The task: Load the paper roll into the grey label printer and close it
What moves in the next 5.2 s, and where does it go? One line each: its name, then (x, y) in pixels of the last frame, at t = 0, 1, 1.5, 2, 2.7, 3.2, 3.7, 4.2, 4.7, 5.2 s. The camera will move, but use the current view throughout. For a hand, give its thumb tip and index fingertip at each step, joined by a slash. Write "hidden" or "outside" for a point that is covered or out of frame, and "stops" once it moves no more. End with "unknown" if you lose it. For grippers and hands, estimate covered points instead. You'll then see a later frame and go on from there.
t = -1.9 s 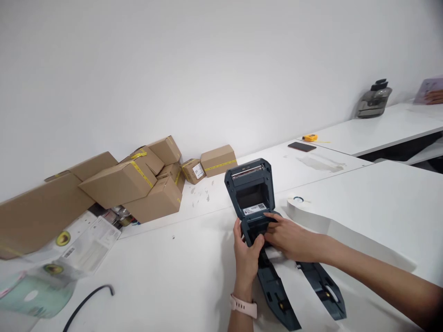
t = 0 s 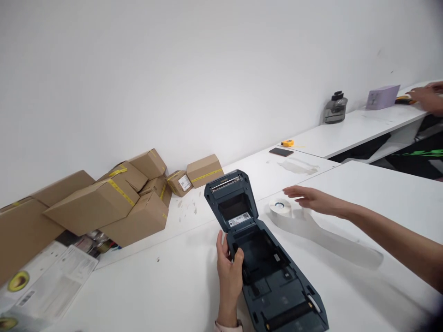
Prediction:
grey label printer: (263, 260) (263, 277) (254, 270) (258, 266) (257, 263) (265, 276) (274, 292) (273, 294) (267, 285) (269, 280)
large white paper roll: (280, 211) (256, 258) (255, 258) (257, 259) (257, 258) (257, 258) hidden hidden hidden hidden
left hand: (238, 245)/(221, 231) (235, 247)/(223, 231) (234, 247)/(222, 232) (235, 248)/(224, 232) (238, 249)/(236, 239) outside outside outside/(272, 324) outside/(272, 314) outside/(273, 314)
right hand: (299, 204)/(284, 192) (269, 283)/(241, 249) (267, 282)/(242, 258) (257, 285)/(235, 253) (223, 163)/(218, 175) (261, 226)/(243, 207) (309, 314)/(284, 299) (317, 322)/(290, 306) (313, 311)/(286, 299) (316, 314)/(288, 301)

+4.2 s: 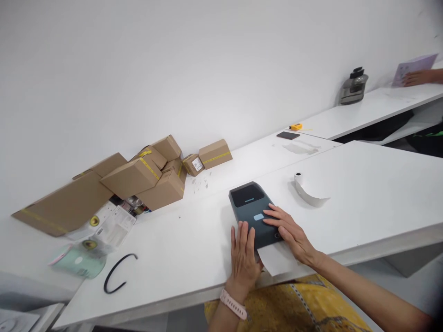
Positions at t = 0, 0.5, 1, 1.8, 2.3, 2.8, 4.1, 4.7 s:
left hand: (265, 254)/(253, 231) (261, 248)/(255, 230) (261, 245)/(256, 231) (272, 251)/(280, 267) (235, 242)/(242, 248) (245, 242)/(235, 227) (235, 202)/(231, 195) (234, 201)/(222, 196)
right hand: (280, 229)/(265, 222) (279, 226)/(264, 220) (282, 228)/(265, 223) (277, 222)/(263, 218) (266, 225)/(256, 218) (286, 219)/(277, 204) (248, 184)/(242, 182) (263, 206)/(236, 193)

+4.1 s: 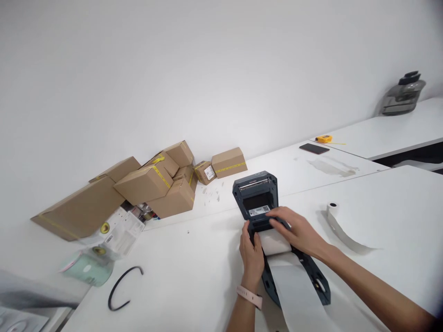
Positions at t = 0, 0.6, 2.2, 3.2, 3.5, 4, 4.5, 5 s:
small white paper roll: (332, 210) (332, 210) (285, 240) (274, 239) (273, 243) (276, 251) stops
large white paper roll: (274, 242) (275, 239) (302, 213) stops
left hand: (254, 233)/(249, 221) (253, 232)/(238, 220) (254, 234)/(251, 223) (257, 244)/(258, 230) (280, 271)/(279, 256) (303, 308)/(314, 312) (303, 312)/(313, 314) (299, 321)/(315, 322)
right hand: (274, 220)/(266, 214) (294, 253)/(258, 226) (291, 245)/(279, 233) (265, 243)/(260, 235) (273, 248)/(269, 243) (276, 254)/(271, 250) (267, 242)/(268, 242) (268, 180)/(257, 186)

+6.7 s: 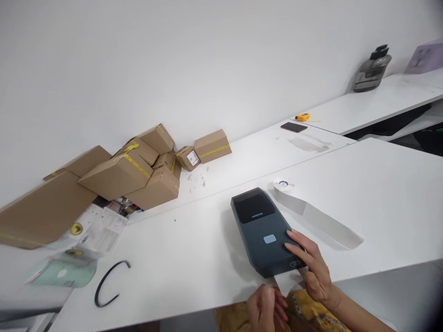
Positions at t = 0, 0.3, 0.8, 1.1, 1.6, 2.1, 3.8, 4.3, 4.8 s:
grey label printer: (265, 234) (266, 235) (264, 235) (265, 236) (264, 230) (262, 226) stops
small white paper roll: hidden hidden hidden hidden (260, 227) (260, 227) (338, 180) hidden hidden
left hand: (267, 289)/(284, 302) (287, 282)/(293, 301) (244, 276)/(256, 282) (247, 263)/(239, 244) (240, 222)/(229, 212) (245, 212)/(232, 202) (239, 213)/(230, 201) stops
right hand: (309, 275)/(288, 246) (304, 271)/(287, 247) (284, 250)/(269, 241) (292, 250)/(278, 234) (267, 187)/(262, 167) (240, 154)/(243, 145) (331, 173)/(342, 174) unknown

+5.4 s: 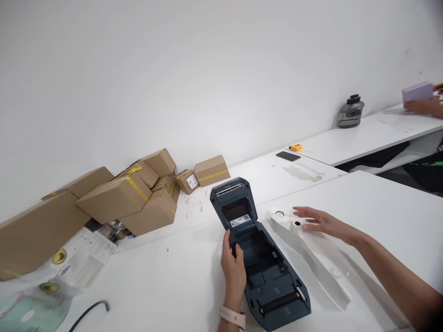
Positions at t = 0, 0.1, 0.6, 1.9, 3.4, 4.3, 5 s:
grey label printer: (262, 261) (261, 261) (253, 261) (261, 265) (263, 269) (265, 271) (264, 273)
large white paper roll: (280, 219) (280, 219) (279, 219) (258, 254) hidden hidden hidden
left hand: (235, 243)/(229, 231) (235, 244)/(231, 232) (231, 249)/(227, 235) (236, 245)/(236, 236) outside (257, 291)/(240, 275) outside
right hand: (302, 225)/(291, 209) (297, 223)/(287, 204) (283, 224)/(276, 212) (253, 274)/(238, 244) (286, 272)/(272, 255) (289, 271)/(285, 248) (297, 295)/(280, 269)

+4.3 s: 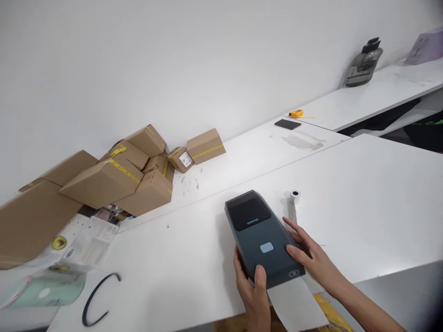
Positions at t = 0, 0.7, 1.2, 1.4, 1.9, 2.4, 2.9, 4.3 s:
grey label printer: (262, 242) (262, 245) (259, 243) (260, 244) (262, 243) (259, 246) (256, 233) (257, 231)
large white paper roll: hidden hidden hidden hidden hidden (252, 230) (252, 230) (279, 190)
left hand: (255, 260)/(238, 246) (283, 305)/(288, 315) (237, 287)/(247, 290) (241, 278)/(234, 253) (249, 282)/(235, 255) (211, 225)/(207, 214) (234, 220)/(226, 212) (233, 218)/(218, 212)
right hand: (286, 240)/(282, 218) (295, 262)/(278, 239) (277, 258)/(262, 249) (277, 266)/(264, 249) (299, 258)/(288, 231) (261, 193)/(250, 173) (230, 154)/(231, 141) (289, 196)/(270, 180)

